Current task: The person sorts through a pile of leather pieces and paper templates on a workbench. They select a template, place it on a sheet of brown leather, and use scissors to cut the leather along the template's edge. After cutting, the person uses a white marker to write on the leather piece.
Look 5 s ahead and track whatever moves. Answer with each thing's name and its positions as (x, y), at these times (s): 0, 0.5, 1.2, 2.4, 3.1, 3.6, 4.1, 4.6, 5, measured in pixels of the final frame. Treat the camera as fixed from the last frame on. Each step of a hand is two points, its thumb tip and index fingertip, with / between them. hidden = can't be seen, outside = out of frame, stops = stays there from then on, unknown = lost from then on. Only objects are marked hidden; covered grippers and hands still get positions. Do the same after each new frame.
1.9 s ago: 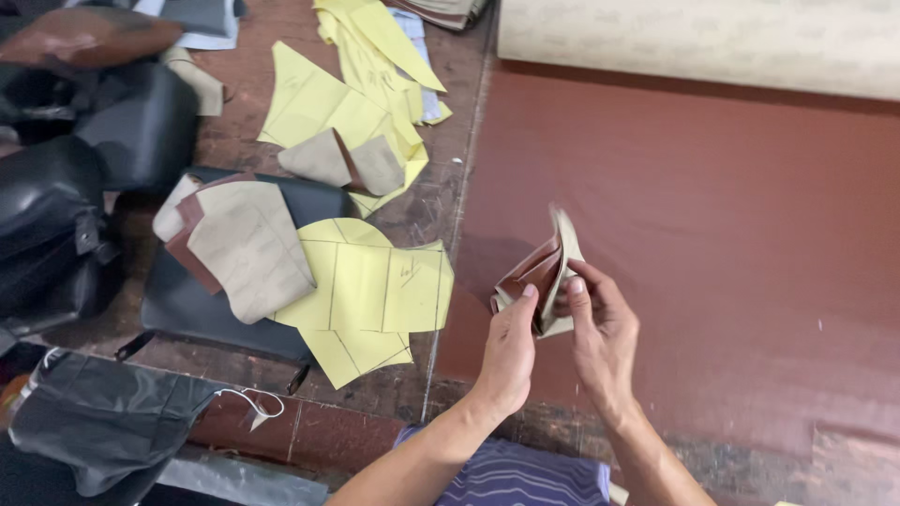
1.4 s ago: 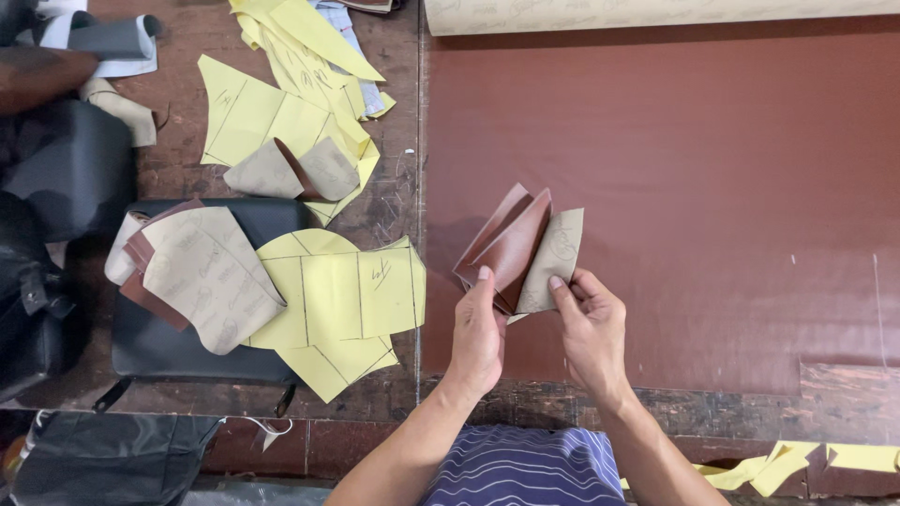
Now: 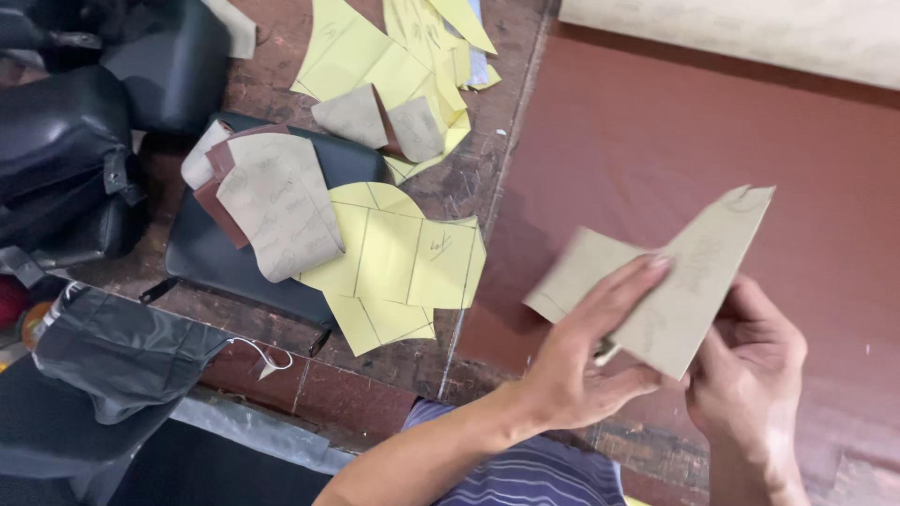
stack of long leather strips: (675, 288) (496, 398) (390, 267) stops
curled leather piece with white mark: (377, 124) (407, 147) (524, 218) (599, 253) (585, 293) (622, 290) (660, 283) (701, 274) (706, 258)
stack of folded leather pieces: (274, 201) (274, 201) (274, 201) (274, 201) (274, 201) (274, 201) (291, 239) (299, 246) (285, 247)
left hand: (654, 355)/(654, 267) (449, 417)/(459, 375) (474, 258)/(504, 253) (542, 341)/(538, 306) (541, 312)/(545, 267) (412, 280)/(389, 243) (316, 291)/(298, 288) (326, 293)/(321, 293) (262, 282)/(270, 284)
right hand: (684, 307)/(688, 268) (460, 192)/(465, 175) (592, 234)/(597, 231) (645, 228)/(656, 205) (576, 442)/(574, 421) (670, 319)/(688, 313) unknown

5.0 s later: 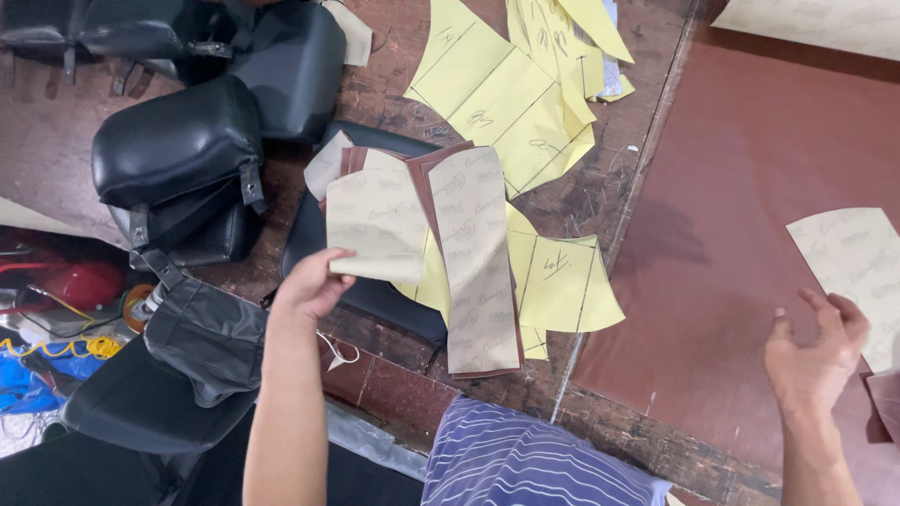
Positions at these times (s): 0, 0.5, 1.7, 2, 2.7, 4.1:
stack of folded leather pieces: (375, 218) (352, 103) (408, 183) (390, 169) stops
left hand: (346, 249)/(353, 250) (303, 113)/(313, 103) (387, 217)/(383, 210) (361, 294)/(370, 290) (381, 291)/(395, 299) (395, 286)/(387, 291)
right hand: (787, 319)/(803, 307) (727, 300)/(737, 282) (541, 276)/(537, 257) (479, 234)/(473, 215) (399, 227)/(385, 201) (404, 226)/(370, 183)

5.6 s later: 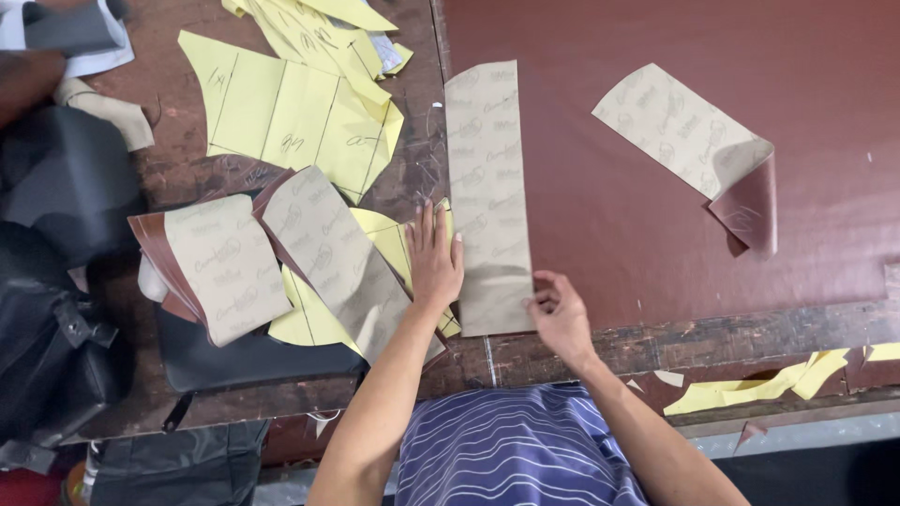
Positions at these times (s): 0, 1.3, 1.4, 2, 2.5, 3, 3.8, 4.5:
stack of long leather strips: (337, 260) (337, 260) (337, 260) (337, 260) (356, 188) (326, 135) stops
long beige-backed leather strip: (488, 197) (649, 159) (618, 167) (598, 152) (602, 141) (609, 153) (577, 76) (511, 213)
small yellow paper template: (390, 239) (390, 239) (390, 239) (413, 231) (302, 124) (248, 43) (262, 30) (262, 30)
large rounded yellow paper template: (312, 316) (312, 316) (312, 316) (312, 316) (312, 316) (312, 316) (267, 217) (342, 254)
left hand: (458, 239)/(440, 208) (400, 219)/(365, 202) (399, 218)/(363, 201) (373, 220)/(341, 186) (244, 133)/(215, 125) (313, 142)/(275, 127) (231, 231)/(222, 193) (531, 231)/(528, 187)
right hand: (527, 305)/(536, 279) (700, 123)/(711, 80) (636, 184)/(646, 137) (617, 256)/(624, 231) (615, 242)/(619, 232) (604, 247)/(603, 262) (612, 69)/(622, 15) (550, 303)/(557, 285)

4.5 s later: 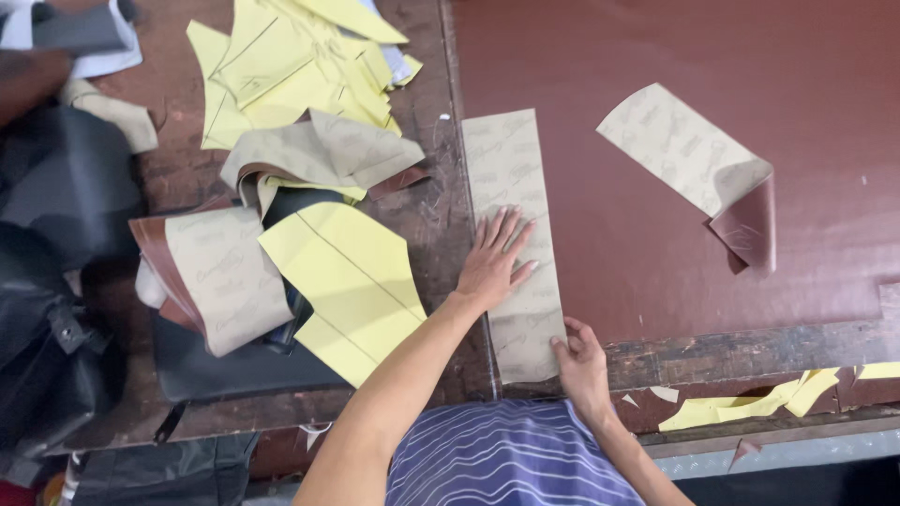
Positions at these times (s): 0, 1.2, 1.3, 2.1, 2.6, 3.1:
long beige-backed leather strip: (513, 242) (510, 224) stops
left hand: (534, 260)/(530, 216) (487, 300)/(483, 216) (488, 300)/(483, 215) (486, 302)/(476, 217) (485, 302)/(474, 217) (497, 304)/(489, 231)

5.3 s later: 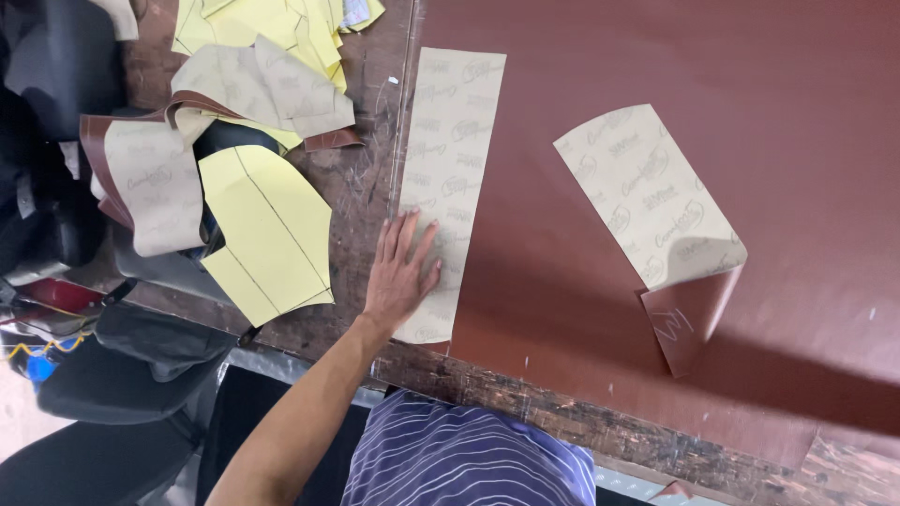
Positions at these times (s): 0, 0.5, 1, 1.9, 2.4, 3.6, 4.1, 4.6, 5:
red-handled scissors: hidden hidden (534, 402) (358, 326) (359, 322) (379, 338) (381, 332) stops
left hand: (438, 262)/(432, 222) (434, 288)/(450, 256) (448, 289)/(470, 265) (421, 315)/(444, 313) (419, 314)/(442, 310) (421, 308)/(447, 304) stops

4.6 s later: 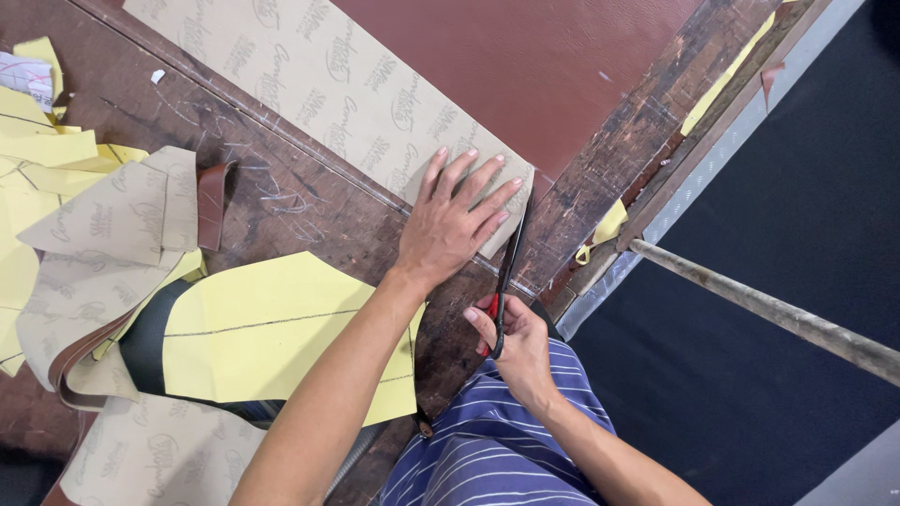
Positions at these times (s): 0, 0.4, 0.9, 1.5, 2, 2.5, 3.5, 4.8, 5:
red-handled scissors: (505, 281) (505, 282) (513, 273) (521, 276) (581, 242) (592, 234) (553, 200) (517, 164) (518, 168)
left hand: (505, 218)/(520, 181) (503, 218)/(518, 179) (500, 218)/(516, 179) (502, 222)/(512, 180) (506, 226)/(508, 174) (509, 228)/(505, 164) (512, 233)/(464, 151) (486, 203)/(459, 154) (412, 128)/(394, 91)
right hand: (469, 313)/(477, 307) (470, 315)/(476, 307) (478, 308)/(488, 301) (490, 310)/(495, 304) (588, 298)/(581, 278) (601, 289)/(604, 264) (554, 253)/(565, 230) (521, 214)/(527, 192) (524, 218)/(530, 196)

